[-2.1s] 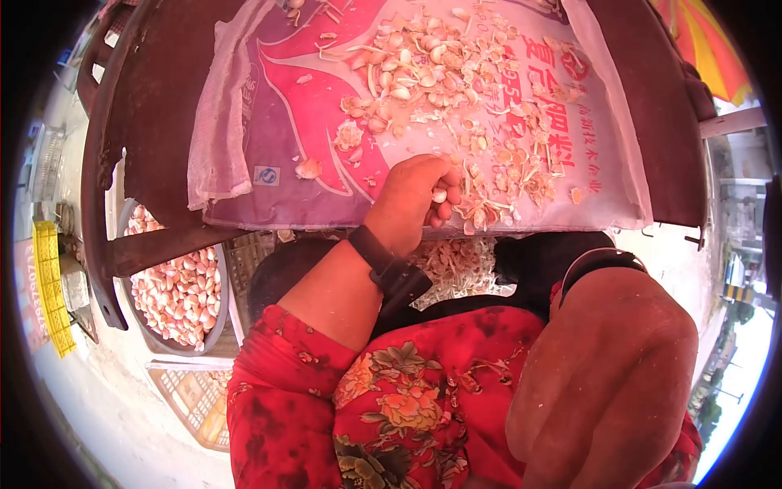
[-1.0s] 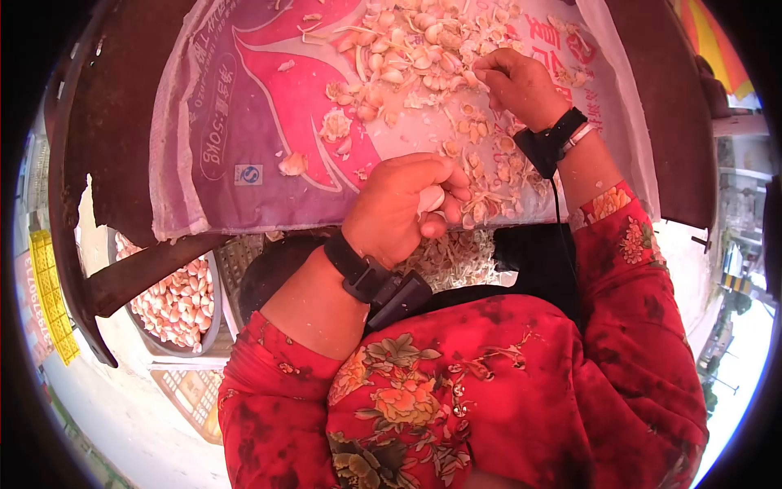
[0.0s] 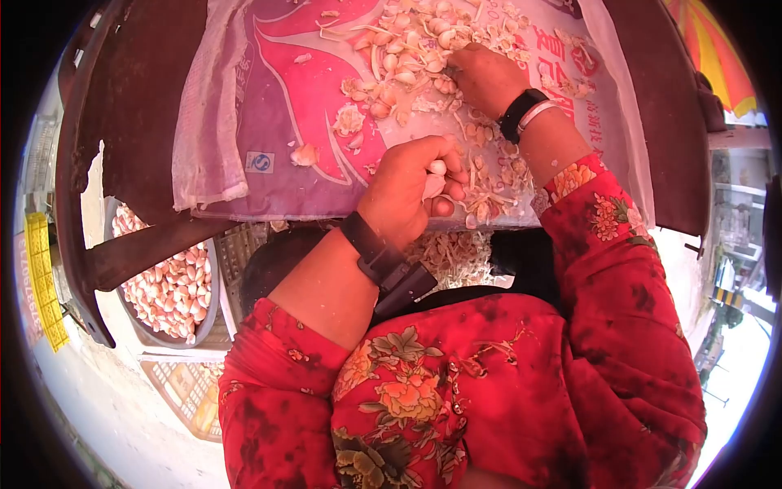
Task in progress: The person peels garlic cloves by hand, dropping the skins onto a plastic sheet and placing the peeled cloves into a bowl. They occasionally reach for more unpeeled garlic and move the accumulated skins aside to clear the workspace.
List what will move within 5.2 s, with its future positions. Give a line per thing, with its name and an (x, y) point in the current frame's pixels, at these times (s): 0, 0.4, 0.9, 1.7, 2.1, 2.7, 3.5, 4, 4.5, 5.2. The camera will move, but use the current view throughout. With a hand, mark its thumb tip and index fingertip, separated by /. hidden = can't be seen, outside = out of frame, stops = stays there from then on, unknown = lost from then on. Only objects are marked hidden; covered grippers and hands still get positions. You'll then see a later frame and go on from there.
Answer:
handful of garlic cloves: (434, 181) (437, 178) (333, 228) (184, 313) hidden hidden hidden hidden hidden hidden
pale garlic clove: hidden (458, 114) (452, 149) hidden hidden hidden hidden hidden hidden hidden
pinkish garlic piece: hidden hidden hidden hidden hidden (489, 170) hidden hidden hidden (462, 167)
left hand: (444, 139)/(452, 163) (449, 139)/(458, 162) (460, 164)/(462, 189) (155, 286)/(177, 292) (113, 293)/(121, 281) (325, 239)/(368, 235) (456, 195)/(465, 204) (460, 190)/(468, 196) (456, 177)/(467, 182) (477, 176)/(469, 182)
right hand: (462, 72)/(456, 61) (471, 97)/(458, 104) (461, 139)/(450, 155) (470, 124)/(466, 113) (454, 94)/(449, 83) (513, 181)/(500, 157) outside (640, 482)/outside (693, 401)/(679, 402) (479, 150)/(467, 163)

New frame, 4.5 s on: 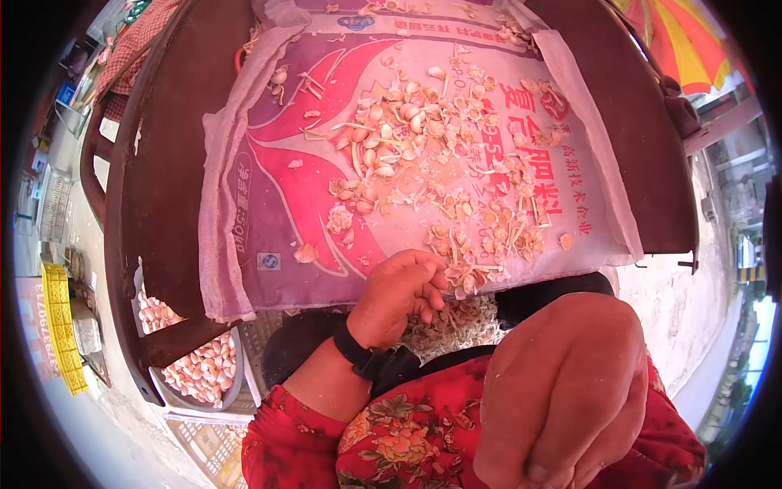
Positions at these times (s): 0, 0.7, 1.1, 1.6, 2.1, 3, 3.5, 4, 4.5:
pinkish garlic piece: hidden (428, 258) (391, 272) hidden hidden hidden hidden hidden hidden
unpeeled garlic piece: hidden hidden hidden hidden (415, 247) (423, 254) outside hidden hidden
left hand: (428, 264)/(441, 266) (441, 266)/(439, 268) (388, 250)/(410, 263) (398, 253)/(408, 258) (411, 244)/(410, 251) (414, 239)/(420, 252) (407, 240)/(408, 263) (418, 246)/(429, 255) (421, 245)/(442, 259)
right hand: (580, 462)/(553, 463) (439, 243)/(434, 255) (397, 272)/(395, 269) (369, 206)/(370, 192) (418, 251)/(415, 241) (433, 259)/(427, 246) outside outside (468, 232)/(462, 228)

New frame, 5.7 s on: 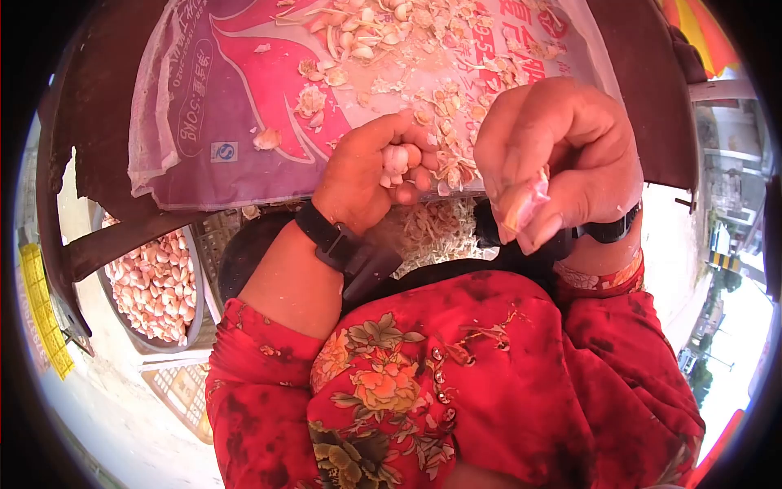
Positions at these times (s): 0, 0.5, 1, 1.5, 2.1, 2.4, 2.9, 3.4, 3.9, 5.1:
handful of garlic cloves: (397, 164) (403, 170) (396, 157) (405, 186) (525, 434) hidden hidden hidden hidden hidden
pink garlic clove: hidden hidden (438, 91) (426, 152) (593, 412) (570, 440) (521, 488) outside hidden hidden
left hand: (405, 115)/(428, 139) (403, 123)/(434, 137) (404, 120)/(418, 117) (422, 150)/(430, 146) (578, 425)/(602, 389) outside outside outside (111, 287)/(115, 278) (350, 128)/(367, 149)
right hand: (532, 228)/(508, 179) (465, 40)/(462, 33) (438, 94)/(438, 81) (445, 155)/(436, 147) (522, 175)/(507, 166) (510, 199)/(497, 188) (494, 211)/(480, 202) (487, 135)/(478, 127) (461, 103)/(455, 96) (479, 83)/(486, 56)

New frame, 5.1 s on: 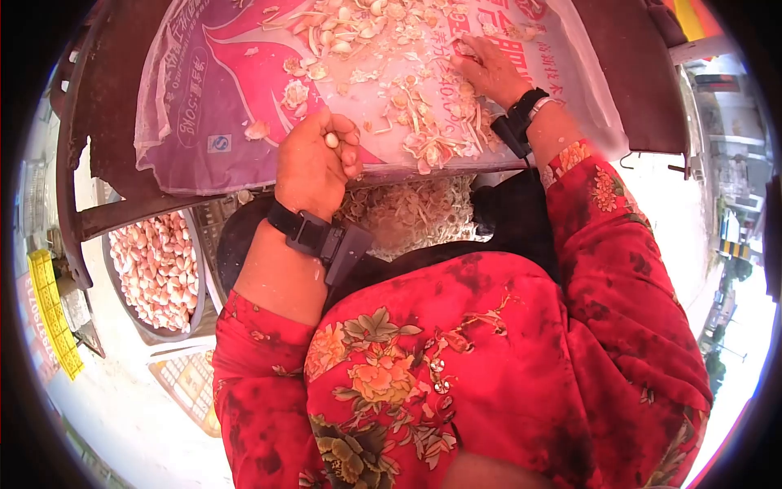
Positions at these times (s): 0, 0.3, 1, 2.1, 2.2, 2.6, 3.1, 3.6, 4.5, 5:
pile of garlic skins: (437, 120) (390, 139) hidden hidden hidden hidden hidden hidden hidden hidden
small white garlic clove: (331, 141) (331, 127) (340, 120) (393, 93) (391, 104) (370, 115) (363, 128) (361, 130) (357, 134) hidden
pile of unpeeled garlic cloves: (352, 24) (352, 24) (327, 18) (354, 25) stops
left hand: (325, 112)/(340, 129) (328, 99)/(340, 116) (336, 95)/(355, 109) (381, 100)/(389, 106) (391, 108)/(396, 114) (367, 101)/(375, 113) (365, 97)/(377, 101) (367, 101)/(377, 101) (341, 93)/(365, 98) (361, 102)/(373, 109)
right hand: (453, 66)/(461, 41) (396, 154)/(383, 111) (338, 21)/(337, 5) (403, 98)/(402, 96) (400, 113)/(402, 112) (442, 85)/(433, 73) (386, 49)/(387, 46) (414, 79)/(410, 76) (367, 77)/(373, 71) (369, 50)/(361, 39)

